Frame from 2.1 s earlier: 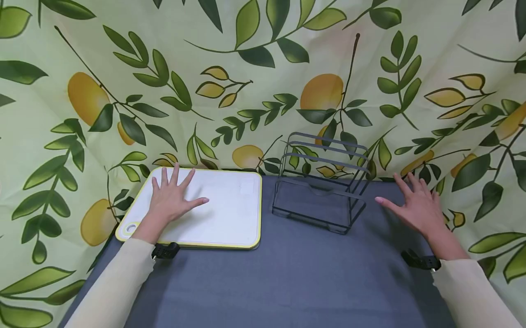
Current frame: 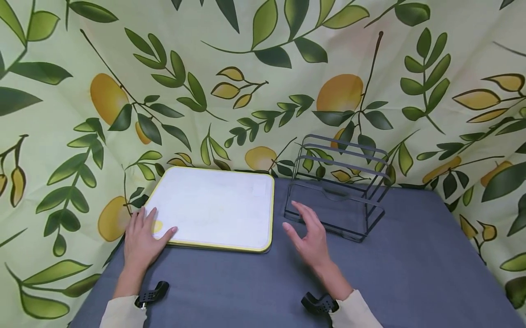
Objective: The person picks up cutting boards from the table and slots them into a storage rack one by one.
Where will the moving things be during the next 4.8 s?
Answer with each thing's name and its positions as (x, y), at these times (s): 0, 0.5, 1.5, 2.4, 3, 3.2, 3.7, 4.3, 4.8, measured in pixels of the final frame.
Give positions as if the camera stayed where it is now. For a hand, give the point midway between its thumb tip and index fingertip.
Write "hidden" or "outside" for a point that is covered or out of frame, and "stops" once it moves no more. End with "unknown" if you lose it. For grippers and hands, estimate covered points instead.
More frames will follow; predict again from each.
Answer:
left hand: (164, 220) (165, 222) (166, 223) (155, 204) (150, 207) stops
right hand: (291, 215) (269, 214) (266, 212) (265, 218) stops

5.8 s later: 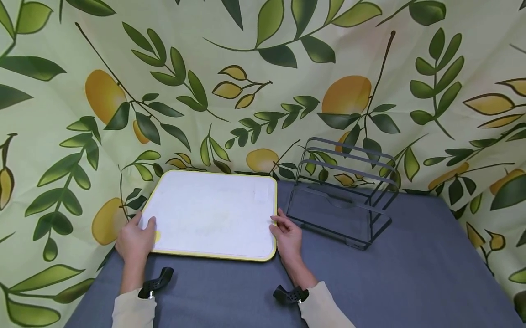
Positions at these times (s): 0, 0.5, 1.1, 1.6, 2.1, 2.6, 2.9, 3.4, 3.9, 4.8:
white cutting board with yellow rim: (213, 213) (213, 216) (213, 218) (214, 220) (215, 221) (216, 221) (216, 220) (216, 222) (217, 224) (218, 226)
left hand: (142, 217) (142, 220) (143, 221) (142, 221) (142, 224) (142, 227) (142, 228) (142, 232) (141, 235) (142, 238)
right hand: (274, 224) (273, 228) (279, 226) (278, 229) (278, 230) (278, 230) (278, 230) (279, 232) stops

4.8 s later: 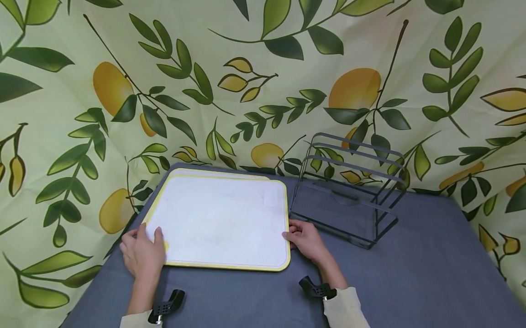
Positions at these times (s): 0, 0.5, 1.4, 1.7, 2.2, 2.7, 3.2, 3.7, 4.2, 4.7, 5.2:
left hand: (148, 229) (149, 227) (154, 214) (154, 213) (156, 212) (161, 215) (159, 215) (159, 216) (157, 214) stops

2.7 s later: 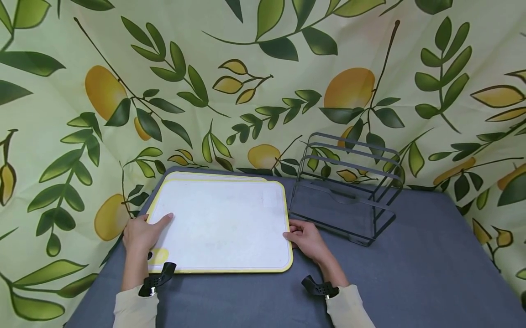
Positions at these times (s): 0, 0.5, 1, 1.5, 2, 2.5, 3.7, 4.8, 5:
right hand: (287, 230) (286, 230) (286, 229) (286, 229) (286, 228) (286, 227) (286, 227) (287, 221) (287, 218)

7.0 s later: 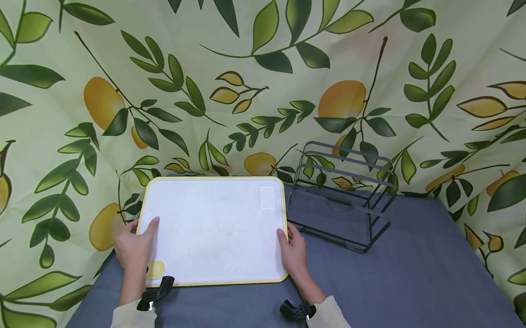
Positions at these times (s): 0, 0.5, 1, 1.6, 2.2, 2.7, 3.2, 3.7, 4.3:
white cutting board with yellow rim: (212, 229) (212, 228) (210, 228) (207, 225) (206, 224) (209, 221) (223, 219) (249, 225) (275, 218)
left hand: (145, 222) (143, 220) (140, 220) (133, 217) (130, 215) (133, 212) (147, 207) (172, 205) (199, 196)
right hand: (283, 227) (283, 226) (282, 227) (281, 227) (282, 227) (288, 224) (305, 224) (331, 237) (365, 230)

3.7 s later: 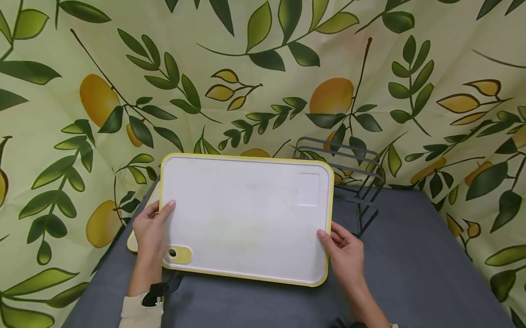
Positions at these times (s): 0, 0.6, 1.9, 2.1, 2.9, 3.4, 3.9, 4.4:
white cutting board with yellow rim: (245, 218) (270, 210) (302, 157) (309, 149) (332, 108) (343, 101) (348, 94) (350, 96)
left hand: (169, 201) (196, 191) (223, 139) (226, 132) (239, 97) (250, 89) (256, 83) (260, 83)
right hand: (324, 227) (355, 219) (400, 163) (402, 157) (426, 120) (432, 118) (437, 113) (437, 114)

